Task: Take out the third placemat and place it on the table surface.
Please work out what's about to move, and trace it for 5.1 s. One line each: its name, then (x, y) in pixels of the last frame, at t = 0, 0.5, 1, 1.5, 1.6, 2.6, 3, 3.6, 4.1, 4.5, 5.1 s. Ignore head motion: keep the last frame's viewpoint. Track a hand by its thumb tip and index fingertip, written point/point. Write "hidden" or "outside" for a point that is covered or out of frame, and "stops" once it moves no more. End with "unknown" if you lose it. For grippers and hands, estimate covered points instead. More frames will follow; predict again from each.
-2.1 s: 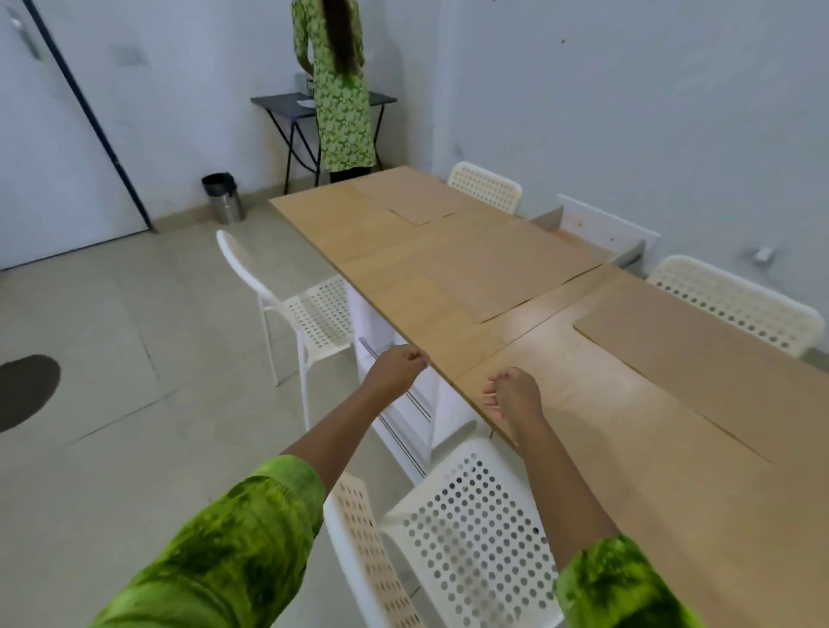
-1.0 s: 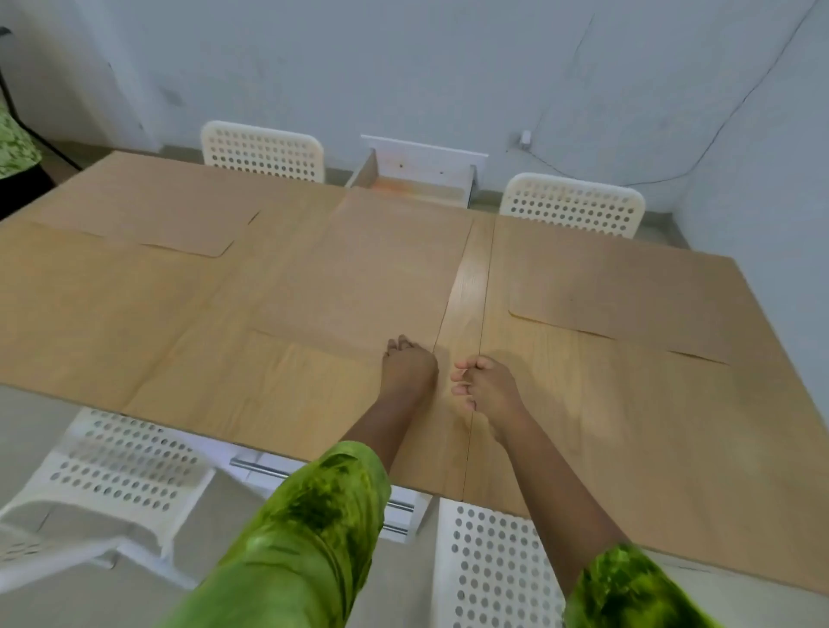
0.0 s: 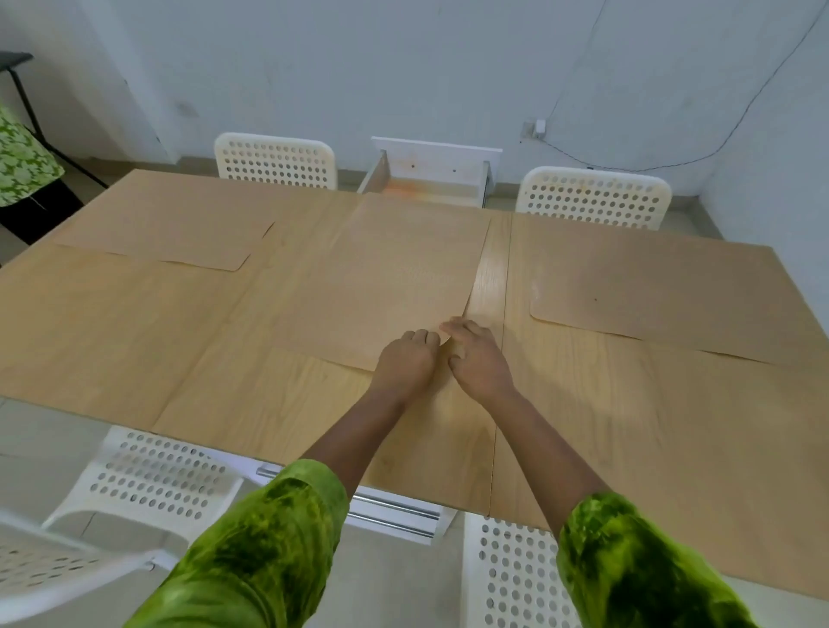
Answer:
tan placemat: (395, 276) (400, 277) (397, 276) (407, 263) (407, 260) (362, 303) (368, 361) (498, 395) (692, 460) (718, 458) (708, 460)
left hand: (425, 350)/(425, 342) (382, 358)/(388, 353) (375, 364)/(382, 364) (373, 353)/(357, 371) (373, 328)/(353, 350) (294, 385)/(290, 366) (236, 440)/(231, 434) (352, 383)/(351, 325) (526, 432)/(517, 379) (561, 428)/(542, 401) (551, 433)/(531, 416)
right hand: (457, 352)/(441, 322) (438, 365)/(426, 368) (402, 368)/(398, 362) (417, 330)/(420, 334) (414, 323)/(417, 328) (447, 346)/(436, 341) (543, 338)/(516, 342) (702, 463)/(683, 426) outside outside outside

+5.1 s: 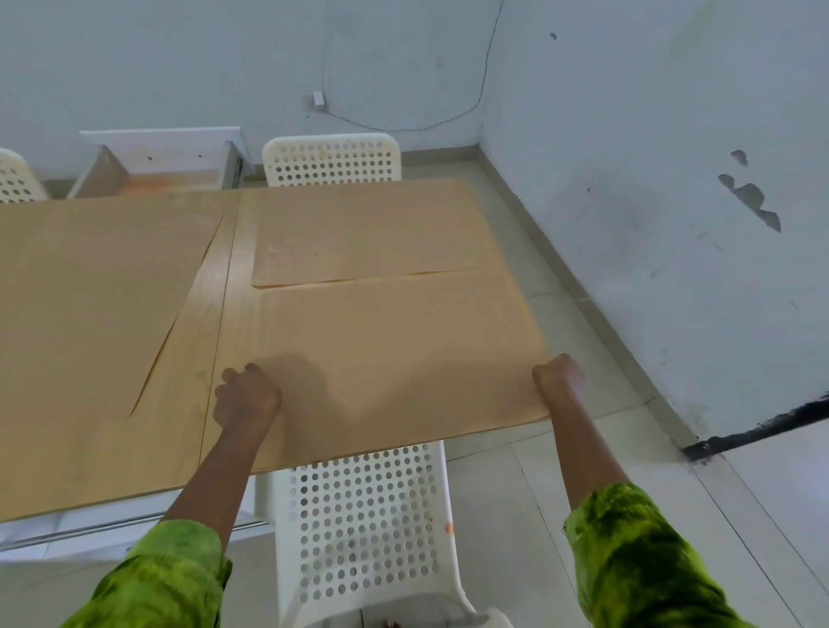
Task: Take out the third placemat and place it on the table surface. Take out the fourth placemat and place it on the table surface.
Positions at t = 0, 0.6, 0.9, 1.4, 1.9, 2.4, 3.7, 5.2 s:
tan placemat: (395, 363) (393, 361) (398, 361) (394, 372) (390, 366) (393, 366) (417, 353) (417, 353)
tan placemat: (91, 304) (91, 304) (91, 304) (91, 304) (91, 304) (91, 304) (91, 304) (107, 303)
left hand: (256, 387)/(247, 379) (260, 390)/(248, 380) (340, 345)/(315, 320) (339, 322)/(324, 294) (393, 364)/(371, 333) (352, 367)/(330, 334) outside outside
right hand: (544, 375)/(551, 371) (545, 376)/(551, 369) (442, 350)/(446, 332) (435, 299)/(449, 278) (412, 358)/(421, 330) (456, 351)/(469, 324) (181, 427)/(157, 437) (65, 367)/(63, 373)

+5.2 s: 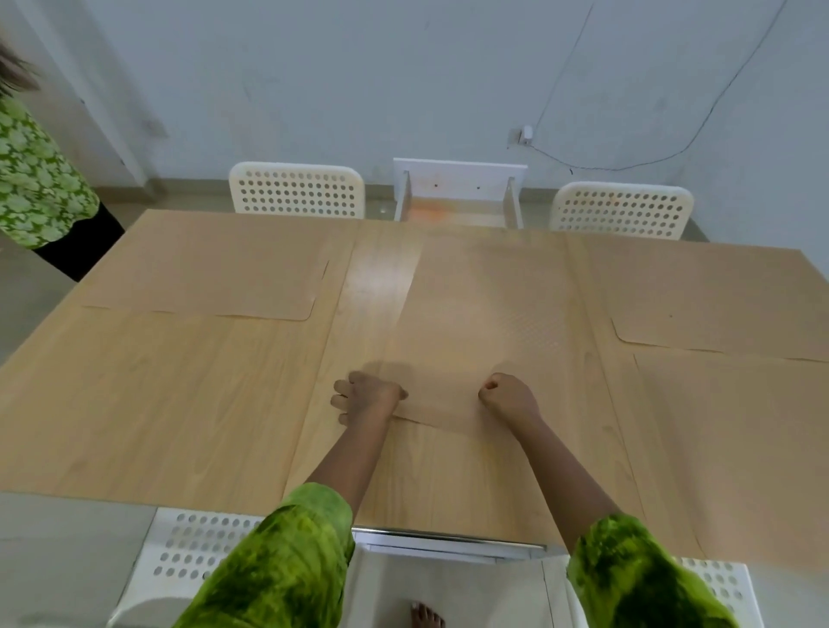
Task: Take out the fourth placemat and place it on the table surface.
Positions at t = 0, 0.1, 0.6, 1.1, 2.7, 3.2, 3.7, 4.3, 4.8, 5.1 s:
tan placemat: (482, 330) (481, 330) (483, 328) (416, 391) (161, 408) (170, 398) (161, 394) (193, 402) (185, 407) (183, 408)
left hand: (401, 392)/(362, 385) (405, 384)/(381, 381) (449, 390)/(446, 377) (315, 370)/(310, 366) outside outside outside (127, 363)/(138, 332) (105, 355)/(107, 324) (134, 353)/(145, 319)
right hand: (486, 392)/(484, 397) (485, 392)/(485, 396) (481, 388)/(476, 390) (523, 340)/(545, 330) unknown

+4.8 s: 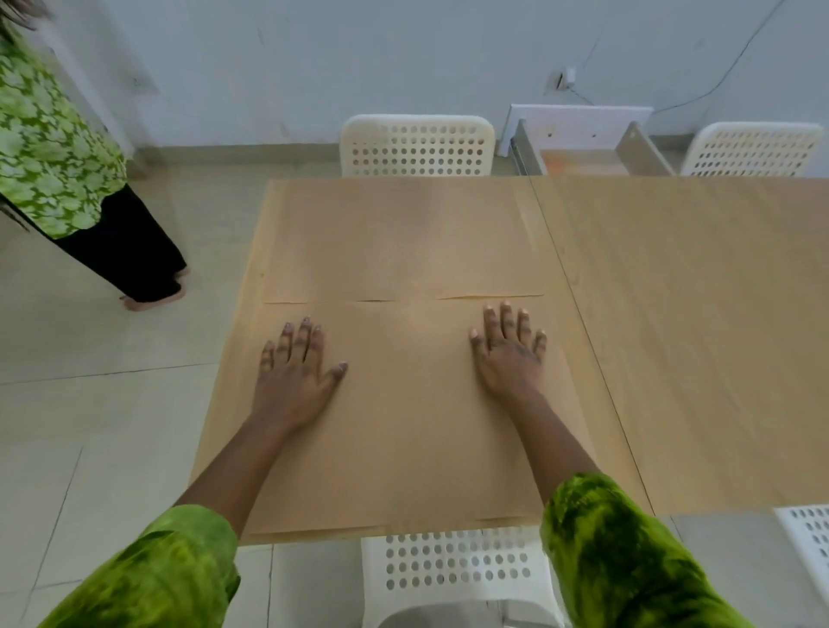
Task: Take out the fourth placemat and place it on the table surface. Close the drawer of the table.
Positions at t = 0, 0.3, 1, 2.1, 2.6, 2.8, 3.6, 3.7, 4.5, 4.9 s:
tan placemat: (404, 408) (403, 409) (403, 399) (445, 381) stops
left hand: (342, 361)/(316, 324) (386, 354)/(361, 313) (402, 443)/(380, 384) (302, 439)/(279, 395) (128, 428)/(147, 401) (30, 411)/(68, 392) (89, 128)/(103, 135) (118, 108)/(131, 116) (300, 15)/(304, 25) outside/(410, 3)
right hand: (477, 331)/(493, 305) (471, 335)/(488, 306) (421, 419)/(435, 371) (464, 437)/(464, 402) (329, 444)/(301, 447) (220, 424)/(186, 422) (211, 191)/(194, 182) (224, 170)/(213, 165) (350, 81)/(349, 77) (441, 64)/(435, 56)

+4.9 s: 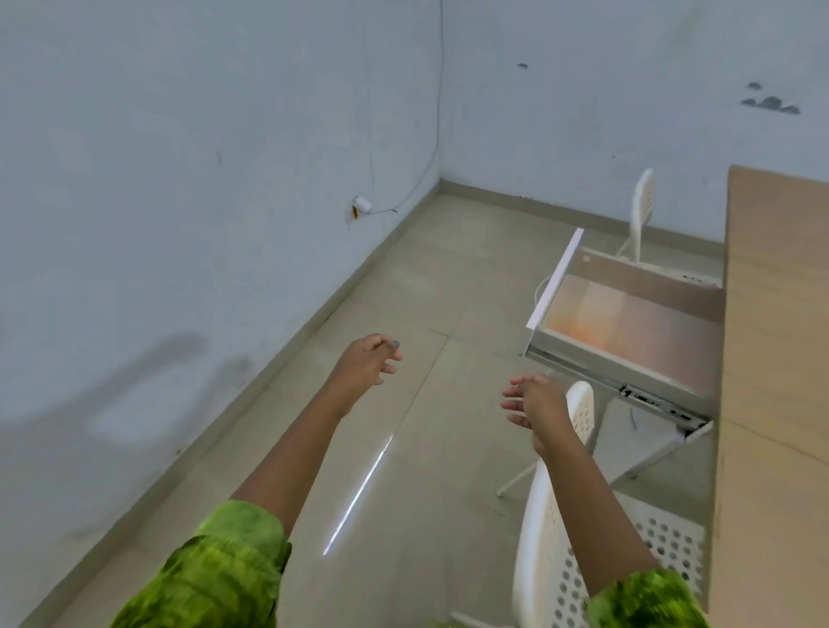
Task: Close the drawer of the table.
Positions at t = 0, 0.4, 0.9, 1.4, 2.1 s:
white table drawer: (628, 330) (628, 330) (628, 330) (611, 313) (654, 335)
left hand: (394, 339)/(401, 346) (455, 242)/(459, 253) (550, 222)/(550, 232) (579, 247)/(577, 256) (648, 244)/(635, 268)
right hand: (525, 388)/(510, 385) (532, 305)/(524, 294) (590, 275)/(584, 264) (619, 282)/(613, 281) (606, 308)/(608, 297)

